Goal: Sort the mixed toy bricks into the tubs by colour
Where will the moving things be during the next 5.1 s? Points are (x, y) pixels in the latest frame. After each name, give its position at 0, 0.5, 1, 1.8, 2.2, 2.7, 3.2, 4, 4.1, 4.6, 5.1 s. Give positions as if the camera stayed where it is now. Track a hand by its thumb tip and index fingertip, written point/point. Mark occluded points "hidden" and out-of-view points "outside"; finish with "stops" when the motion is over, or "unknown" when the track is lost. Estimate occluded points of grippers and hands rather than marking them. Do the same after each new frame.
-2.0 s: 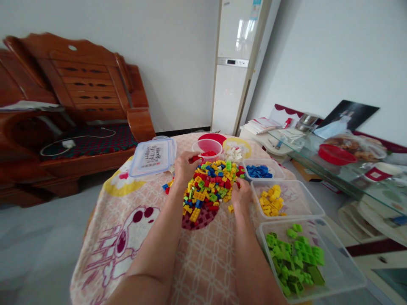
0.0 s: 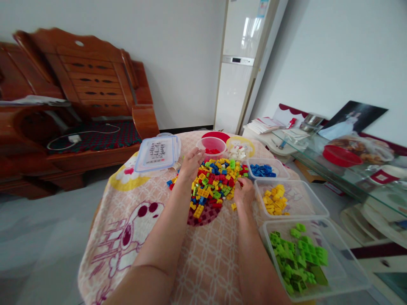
left hand: (204, 152)/(201, 148) (211, 174)/(211, 174) (209, 169)/(209, 168) (204, 156)/(204, 152) (208, 173)/(206, 173) (207, 176)/(207, 175) (207, 156)/(205, 155) (201, 170)/(197, 172) (204, 171)/(198, 171) (201, 171)/(200, 169) (205, 156)/(204, 153)

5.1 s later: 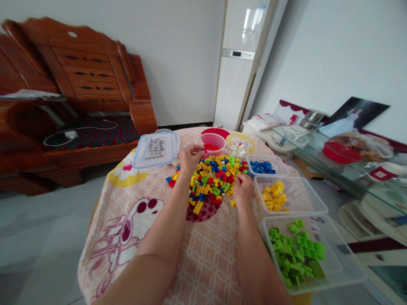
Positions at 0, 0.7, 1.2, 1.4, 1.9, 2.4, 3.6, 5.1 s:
red brick: hidden hidden (215, 164) (213, 158) (208, 148) hidden hidden hidden
left hand: (204, 152)/(203, 149) (220, 168)/(221, 167) (215, 173)/(219, 169) (216, 163)/(217, 161) (210, 157)/(213, 149) (221, 175)/(222, 170) (211, 152)/(211, 144) (209, 152)/(206, 149)

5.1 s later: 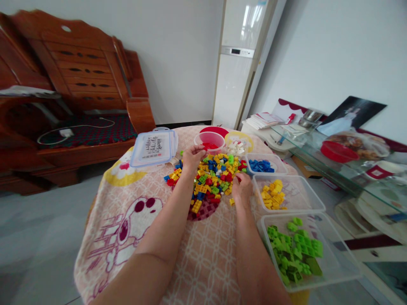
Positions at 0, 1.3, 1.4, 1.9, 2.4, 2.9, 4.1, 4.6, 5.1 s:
red brick: hidden hidden hidden (229, 177) (230, 175) (229, 172) hidden (226, 168) (206, 148)
left hand: (208, 150)/(204, 148) (222, 176)/(225, 172) (221, 172)/(224, 169) (208, 149)/(206, 143) (228, 175)/(231, 173) (229, 176)/(230, 175) (230, 175)/(228, 173) (229, 173)/(229, 169) (208, 150)/(205, 146)

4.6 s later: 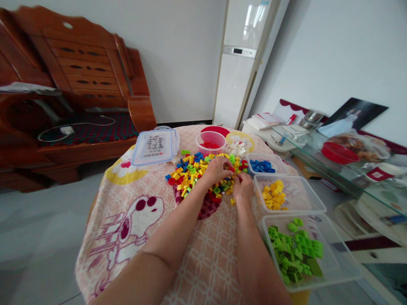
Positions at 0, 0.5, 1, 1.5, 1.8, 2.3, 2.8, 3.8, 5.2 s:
pile of mixed toy bricks: (202, 174) (202, 174) (202, 174) (202, 174) (202, 174) (202, 174) (202, 174) (202, 174) (211, 176)
red brick: (228, 168) (207, 148) hidden hidden hidden hidden hidden hidden hidden
left hand: (231, 173)/(231, 169) (210, 149)/(207, 146) (215, 163)/(216, 160) (212, 184)/(215, 178) (216, 177)/(220, 173) (214, 150)/(211, 145) (210, 152)/(212, 147) (207, 150)/(203, 149) (194, 193)/(182, 170)

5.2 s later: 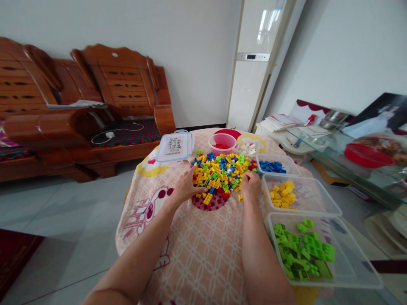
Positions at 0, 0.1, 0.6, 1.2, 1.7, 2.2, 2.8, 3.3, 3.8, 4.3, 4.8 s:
long yellow brick: (208, 199) (208, 199) (208, 199) (207, 199) (231, 207) stops
left hand: (205, 188)/(196, 167) (208, 186)/(198, 165) (228, 169)/(226, 152) (205, 203)/(199, 177) (220, 192)/(220, 175) (222, 168)/(222, 158) (218, 159)/(218, 159) (218, 154)/(217, 153) (221, 151)/(221, 147) (222, 164)/(224, 162) (221, 148)/(218, 149)

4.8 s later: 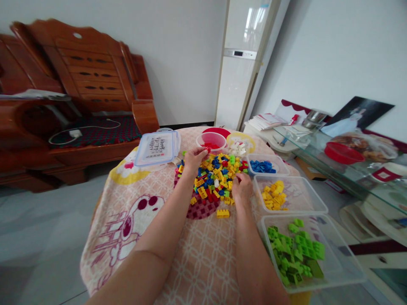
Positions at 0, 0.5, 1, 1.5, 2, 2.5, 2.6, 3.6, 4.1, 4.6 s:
left hand: (210, 149)/(207, 151) (214, 154)/(215, 148) (224, 167)/(228, 166) (213, 151)/(210, 147) (206, 157)/(207, 154) (202, 177)/(204, 175) (203, 175)/(204, 175) (205, 149)/(202, 147) (205, 171)/(205, 174) (212, 197)/(214, 186)

